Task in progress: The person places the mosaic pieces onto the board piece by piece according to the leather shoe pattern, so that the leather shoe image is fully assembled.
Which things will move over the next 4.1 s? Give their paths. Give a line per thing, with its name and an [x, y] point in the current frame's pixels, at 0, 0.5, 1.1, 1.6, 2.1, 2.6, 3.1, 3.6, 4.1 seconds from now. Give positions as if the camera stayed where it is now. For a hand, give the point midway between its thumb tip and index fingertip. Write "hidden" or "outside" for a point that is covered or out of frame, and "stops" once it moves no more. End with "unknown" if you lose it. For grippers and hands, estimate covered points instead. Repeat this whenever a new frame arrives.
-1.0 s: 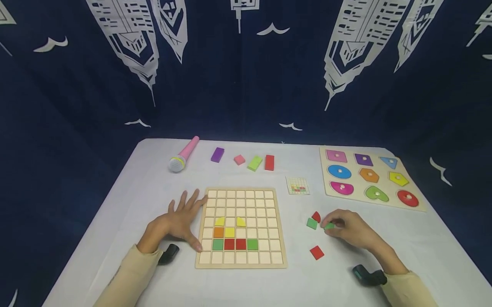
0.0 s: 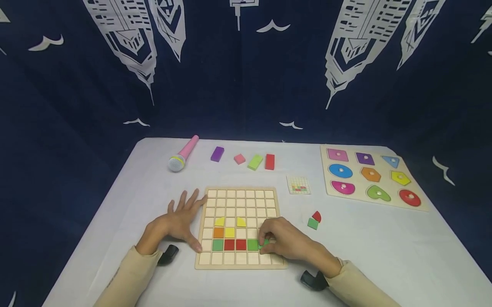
green square tile: [313, 223] [313, 223] [313, 223] [313, 223] [313, 224] [283, 225] [241, 234] stops
right hand: [266, 250] [270, 250] [298, 233] [317, 226] [315, 227] [288, 228] [245, 238] stops

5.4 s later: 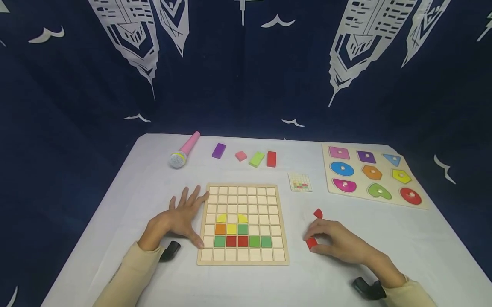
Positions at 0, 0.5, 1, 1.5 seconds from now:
red square tile: [311, 243] [268, 228] [254, 229] [254, 230]
right hand: [312, 247] [271, 233] [255, 233] [291, 211]

